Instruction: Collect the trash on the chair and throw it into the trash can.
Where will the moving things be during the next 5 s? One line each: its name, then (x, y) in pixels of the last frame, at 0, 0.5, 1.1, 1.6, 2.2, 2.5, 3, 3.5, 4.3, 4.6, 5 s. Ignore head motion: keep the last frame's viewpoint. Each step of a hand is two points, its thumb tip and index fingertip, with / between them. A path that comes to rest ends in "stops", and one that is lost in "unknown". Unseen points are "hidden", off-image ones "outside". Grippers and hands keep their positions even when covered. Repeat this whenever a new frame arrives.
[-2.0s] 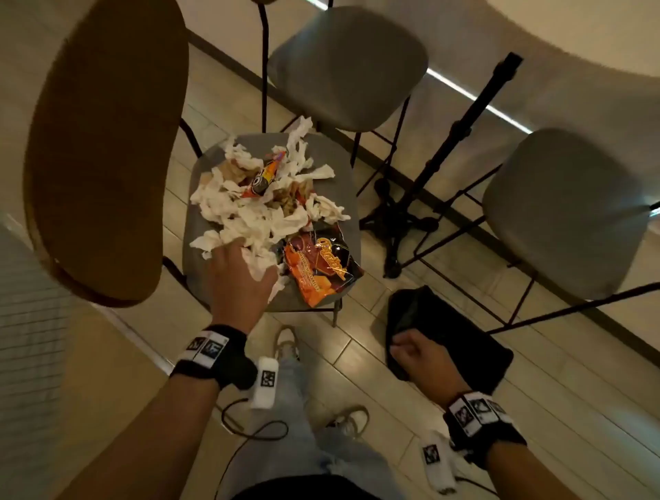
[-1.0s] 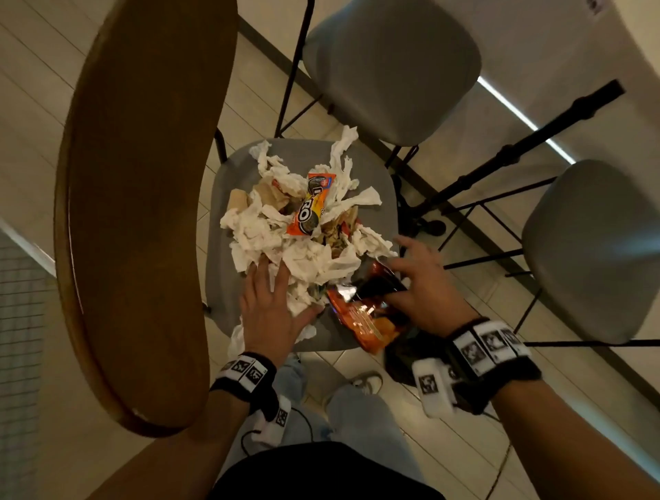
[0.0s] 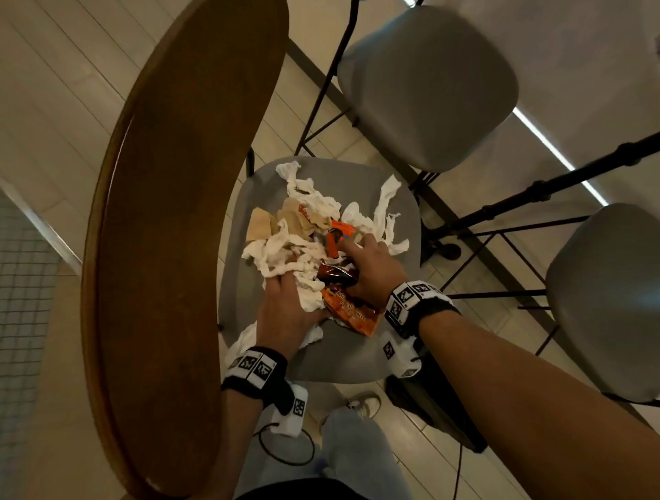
bunch of crumpled tissues and orange snack wrappers: (320, 256) (338, 267) (346, 259) (344, 266) (390, 277) (522, 363) (518, 419) (457, 382) stops
left hand: (337, 308)/(292, 265) (337, 310)/(308, 261) (333, 287)/(318, 252) (325, 283)/(320, 253) (373, 286)/(376, 247) (511, 370)/(527, 341) (514, 426)/(517, 403) (460, 388)/(458, 361) (483, 397)/(480, 379) (472, 360)/(466, 339) (370, 323)/(362, 302)
right hand: (346, 291)/(339, 246) (350, 297)/(353, 264) (353, 287)/(374, 215) (350, 290)/(348, 253) (390, 309)/(398, 266) (513, 397)/(539, 349) (522, 446)/(535, 420) (460, 397)/(470, 383) (483, 402)/(488, 387) (487, 388)/(482, 371) (394, 313)/(392, 297)

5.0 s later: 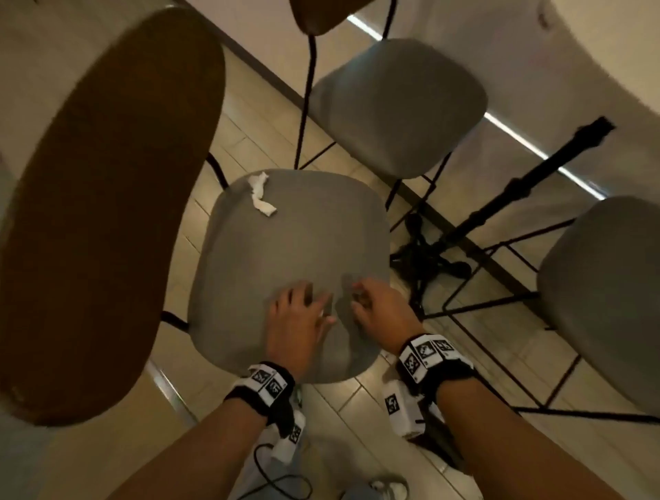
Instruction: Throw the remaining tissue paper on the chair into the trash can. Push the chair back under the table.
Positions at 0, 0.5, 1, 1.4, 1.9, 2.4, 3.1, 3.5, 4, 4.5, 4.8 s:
twisted white tissue strip: (260, 195) (256, 187) (435, 348) (501, 444) hidden hidden hidden hidden hidden hidden hidden
small crumpled white tissue wad: (324, 308) (269, 312) (417, 367) (488, 417) hidden hidden hidden hidden hidden hidden hidden
gray-seated high chair with wooden backrest: (292, 273) (292, 273) (292, 273) (292, 273) (292, 273) (292, 273) (292, 273) (318, 269) (339, 287) (363, 303) (365, 322)
left hand: (332, 320)/(326, 300) (266, 281)/(268, 301) (436, 334)/(408, 342) (497, 433)/(480, 398) (495, 465)/(485, 453) (455, 493)/(450, 472) outside/(125, 281) outside/(77, 171) (10, 287)/(85, 260) (55, 277)/(141, 271) (77, 367)/(130, 337)
right hand: (352, 307)/(353, 292) (260, 216)/(248, 190) (437, 351)/(437, 352) (510, 450)/(510, 434) (506, 483)/(500, 478) (456, 464)/(452, 458) (91, 416)/(157, 359) outside (39, 425)/(71, 378) (123, 412)/(151, 392) outside/(155, 481)

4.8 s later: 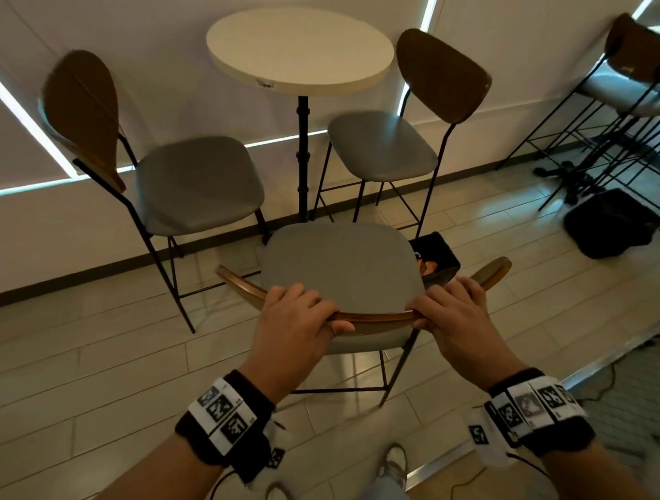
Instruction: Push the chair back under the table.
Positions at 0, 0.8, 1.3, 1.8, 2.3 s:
gray-seated high chair with wooden backrest: (340, 282) (330, 253) (333, 246) stops
left hand: (350, 319)/(333, 321) (392, 262)/(364, 270) (415, 245)/(378, 254) (412, 239)/(370, 236) (410, 241)/(374, 235)
right hand: (421, 315)/(410, 318) (431, 246)/(420, 235) (445, 225)/(435, 227) (445, 225)/(443, 231) (447, 229)/(435, 224)

